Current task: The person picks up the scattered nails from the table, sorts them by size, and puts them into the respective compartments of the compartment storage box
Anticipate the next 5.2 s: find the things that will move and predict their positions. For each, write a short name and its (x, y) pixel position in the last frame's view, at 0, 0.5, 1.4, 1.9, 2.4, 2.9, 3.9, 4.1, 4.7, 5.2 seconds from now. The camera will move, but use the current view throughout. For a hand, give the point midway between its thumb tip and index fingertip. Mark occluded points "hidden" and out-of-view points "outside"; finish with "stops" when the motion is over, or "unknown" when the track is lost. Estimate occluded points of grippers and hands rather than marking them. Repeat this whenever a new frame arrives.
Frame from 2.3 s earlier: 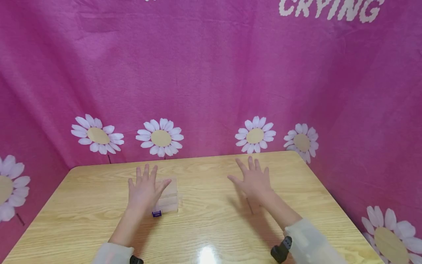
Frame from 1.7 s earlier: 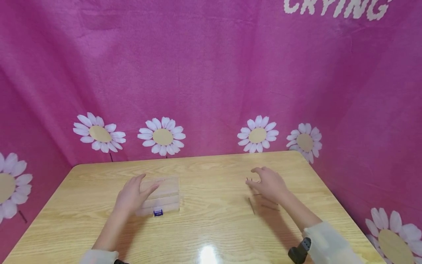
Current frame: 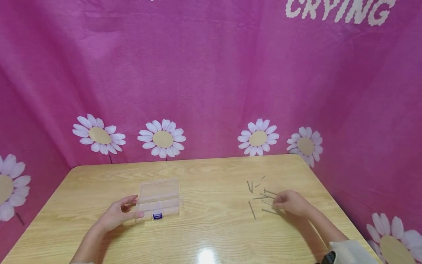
long metal nail: (268, 204) (268, 203) (268, 204) (268, 202) (259, 196) (237, 193) (198, 193) (187, 196) (160, 203) (147, 207)
right hand: (273, 202) (273, 202) (273, 203) (273, 200) (264, 194) (244, 190) (207, 192) (197, 193) (172, 200) (160, 204)

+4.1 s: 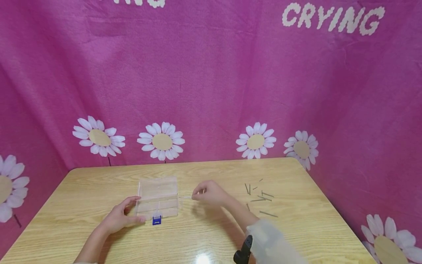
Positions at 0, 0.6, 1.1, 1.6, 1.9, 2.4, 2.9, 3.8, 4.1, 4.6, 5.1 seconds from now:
long metal nail: (186, 197) (159, 205) (146, 209) (143, 211) (144, 215) (148, 213) stops
right hand: (196, 195) (171, 202) (159, 205) (156, 208) (155, 207) (167, 202) (185, 200) (228, 193) (244, 192) (262, 193) (266, 195)

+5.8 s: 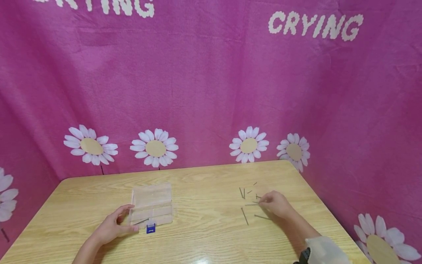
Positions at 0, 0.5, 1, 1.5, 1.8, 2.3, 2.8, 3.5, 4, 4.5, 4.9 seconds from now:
long metal nail: (252, 205) (252, 205) (252, 202) (243, 200) (229, 201) (207, 203) (186, 208) (165, 213) (157, 216) (146, 217) (139, 220)
right hand: (260, 201) (260, 202) (259, 202) (250, 198) (237, 199) (216, 201) (197, 204) (178, 209) (170, 213) (161, 214) (154, 217)

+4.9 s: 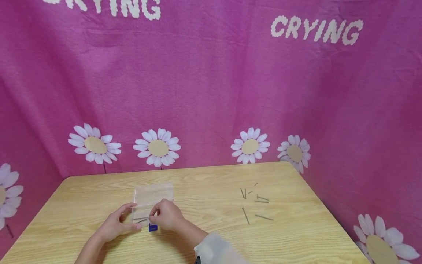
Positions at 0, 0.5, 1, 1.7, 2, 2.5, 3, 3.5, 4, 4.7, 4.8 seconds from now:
right hand: (157, 215) (156, 215) (156, 213) (175, 208) (185, 207) (206, 205) (228, 204) (244, 207) (248, 214) (250, 217) (251, 217)

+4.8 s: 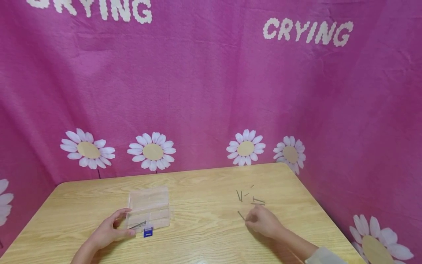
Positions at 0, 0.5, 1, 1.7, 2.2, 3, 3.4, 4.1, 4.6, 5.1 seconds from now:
long metal nail: (242, 217) (241, 218) (242, 220) (237, 217) (226, 215) (204, 215) (195, 214) (172, 217) (156, 218) (145, 221)
right hand: (247, 220) (248, 219) (250, 219) (244, 216) (234, 213) (214, 211) (206, 210) (185, 212) (170, 214) (160, 217)

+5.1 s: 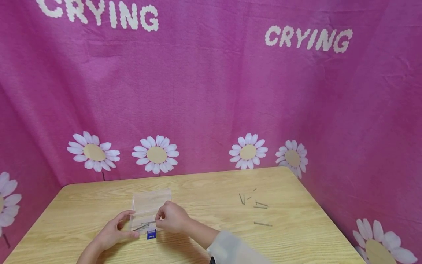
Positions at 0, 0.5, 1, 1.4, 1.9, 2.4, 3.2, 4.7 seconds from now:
long metal nail: (148, 222) (142, 223) (139, 225) stops
right hand: (163, 219) (157, 220) (153, 222) (152, 222) (156, 218) (169, 216) (195, 211) (255, 221)

